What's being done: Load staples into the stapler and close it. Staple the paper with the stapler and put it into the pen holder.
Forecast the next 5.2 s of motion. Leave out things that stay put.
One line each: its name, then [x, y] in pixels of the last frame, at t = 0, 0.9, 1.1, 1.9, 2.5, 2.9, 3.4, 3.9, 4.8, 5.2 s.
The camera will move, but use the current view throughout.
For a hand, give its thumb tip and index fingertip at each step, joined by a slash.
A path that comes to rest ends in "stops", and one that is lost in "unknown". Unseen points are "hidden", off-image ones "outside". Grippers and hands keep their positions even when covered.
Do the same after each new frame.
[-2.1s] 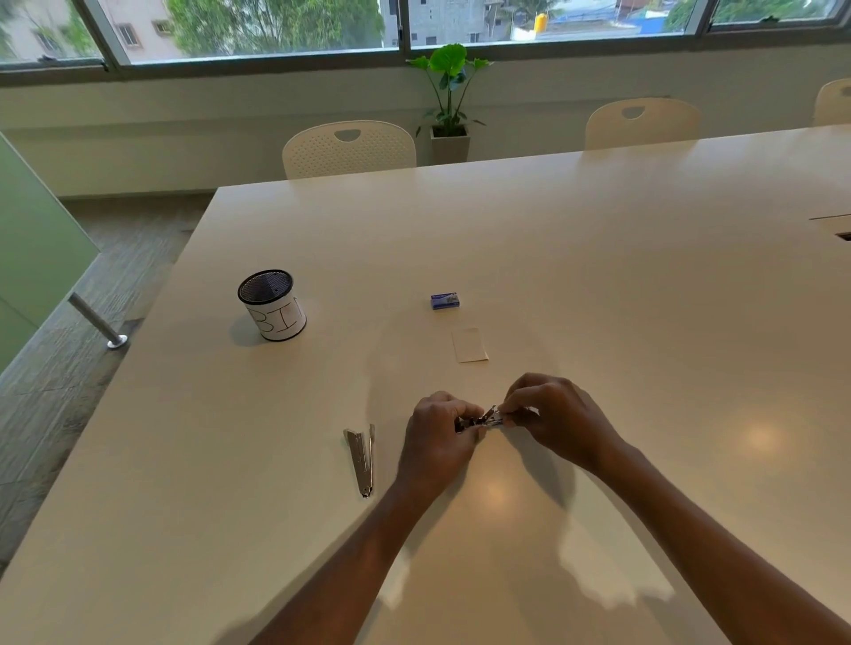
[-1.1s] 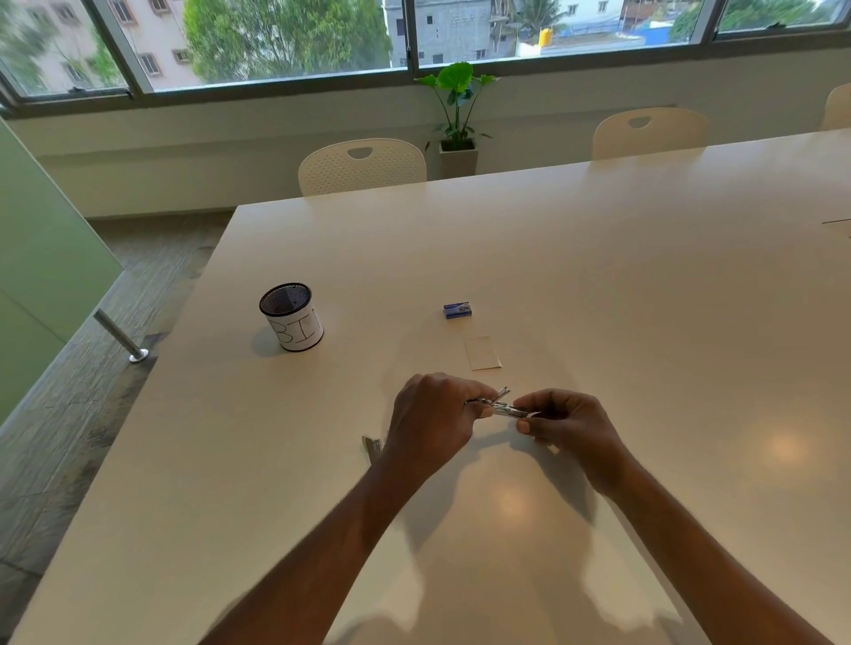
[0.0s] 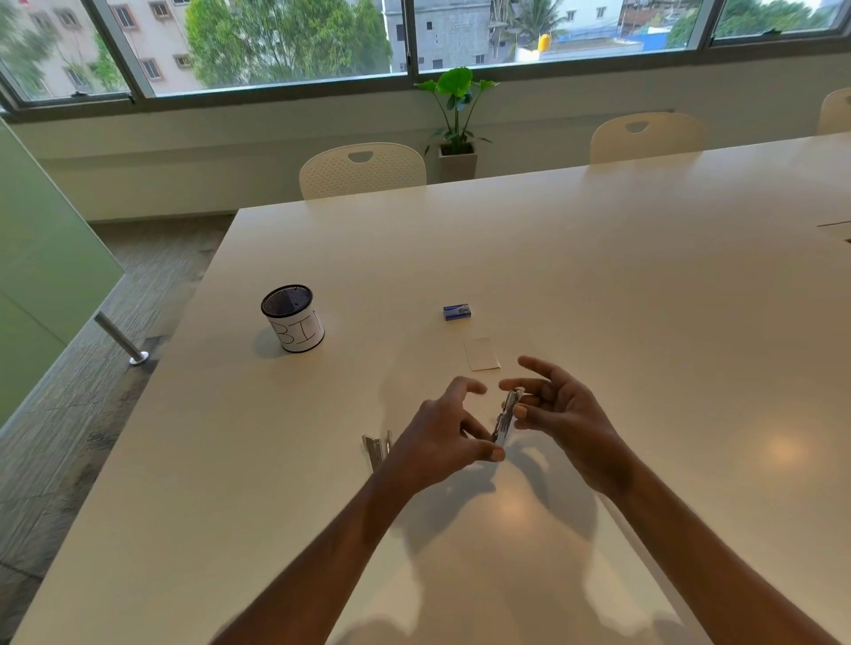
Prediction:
small metal stapler: [505, 418] [489, 405] [492, 412] [499, 411] [526, 355] [503, 336] [496, 327] [504, 332] [497, 344] [498, 341]
left hand: [503, 456]/[488, 393] [503, 428]/[482, 390] [480, 428]/[471, 389] [491, 419]/[484, 365] [472, 360]/[466, 339] [471, 359]/[464, 335] [473, 360]/[467, 336] [473, 360]/[468, 332] [460, 359]/[462, 350] [458, 355]/[465, 349]
right hand: [515, 412]/[520, 363] [497, 425]/[491, 395] [502, 428]/[497, 403] [480, 439]/[482, 413] [509, 358]/[510, 369] [495, 346]/[491, 348] [486, 335]/[490, 335] [490, 346]/[490, 343] [484, 358]/[479, 358] [485, 356]/[477, 349]

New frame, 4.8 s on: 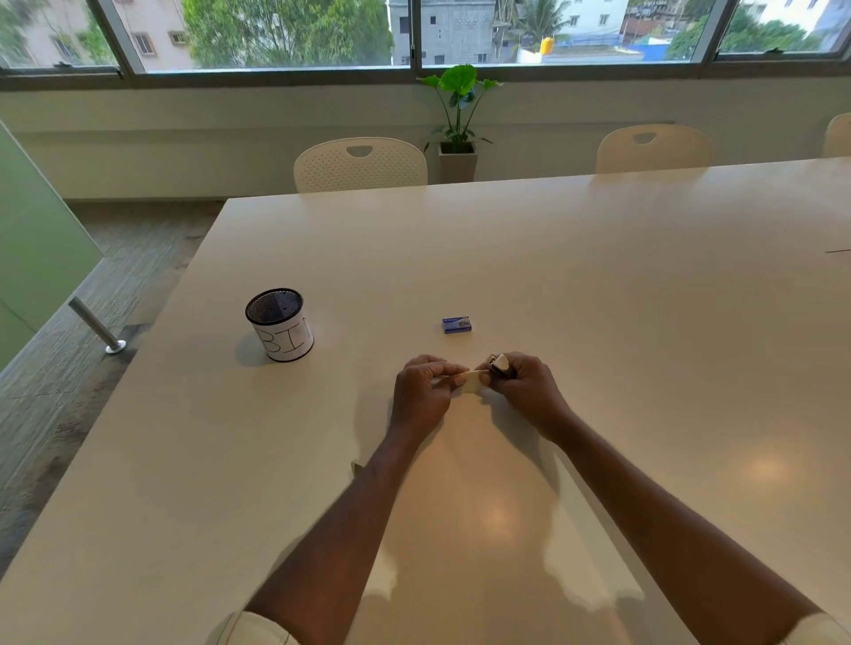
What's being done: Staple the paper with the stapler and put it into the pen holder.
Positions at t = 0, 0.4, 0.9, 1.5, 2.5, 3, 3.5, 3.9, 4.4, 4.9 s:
small metal stapler: [500, 366] [501, 363] [501, 364] [491, 368] [492, 363] [497, 359] [515, 380] [520, 396] [515, 438] [498, 437]
small beige paper: [471, 380] [472, 380] [473, 381] [469, 386] [469, 388] [472, 384] [483, 390] [481, 400] [487, 402] [480, 400]
left hand: [459, 379]/[462, 369] [457, 374]/[465, 368] [458, 375]/[464, 370] [454, 381]/[463, 375] [461, 376]/[458, 379] [462, 375]/[460, 373] [465, 383]/[463, 382] [468, 401]/[463, 395] [471, 406]/[466, 393] [464, 408]/[461, 398]
right hand: [485, 380]/[480, 379] [486, 377]/[478, 370] [484, 380]/[478, 372] [478, 388]/[480, 389] [484, 382]/[479, 385] [488, 380]/[480, 381] [489, 391]/[492, 399] [507, 395]/[497, 405] [505, 429]/[500, 404] [483, 436]/[485, 405]

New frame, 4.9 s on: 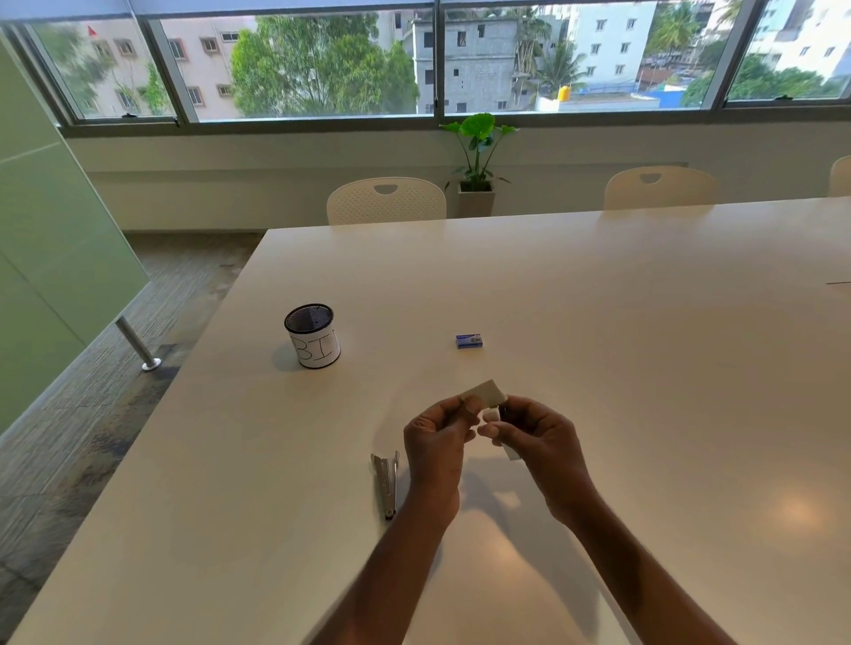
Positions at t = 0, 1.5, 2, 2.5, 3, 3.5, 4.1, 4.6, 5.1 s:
small metal stapler: [501, 430] [492, 413] [493, 411] [493, 406] [499, 420] [523, 414] [478, 390] [396, 317] [329, 291]
small beige paper: [485, 395] [482, 397] [480, 396] [484, 392] [472, 393] [467, 388] [424, 375] [354, 316] [307, 311]
left hand: [473, 405]/[471, 397] [473, 416]/[474, 407] [482, 401]/[479, 383] [468, 397]/[475, 385] [448, 396]/[453, 394] [451, 403]/[446, 387] [401, 397]/[397, 385] [317, 424]/[316, 407] [311, 415]/[314, 396]
right hand: [488, 427]/[490, 402] [478, 412]/[480, 393] [477, 407]/[478, 392] [472, 402]/[476, 391] [482, 402]/[481, 393] [497, 390]/[488, 410] [445, 377]/[445, 388] [371, 319]/[376, 326] [322, 310]/[331, 311]

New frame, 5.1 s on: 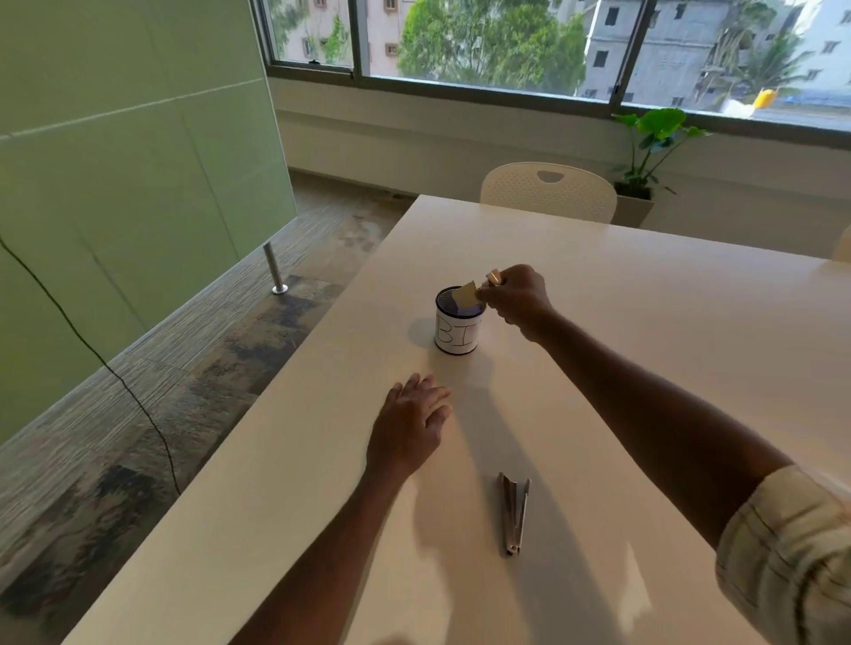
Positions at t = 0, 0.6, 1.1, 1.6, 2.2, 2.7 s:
small metal stapler: [495, 281] [478, 284] [584, 359] [679, 475] [673, 529] [674, 535]
right hand: [481, 299]/[489, 302] [462, 302]/[473, 305] [565, 371]/[574, 352] [665, 519]/[674, 460] [681, 587]/[675, 521] [671, 593]/[677, 495]

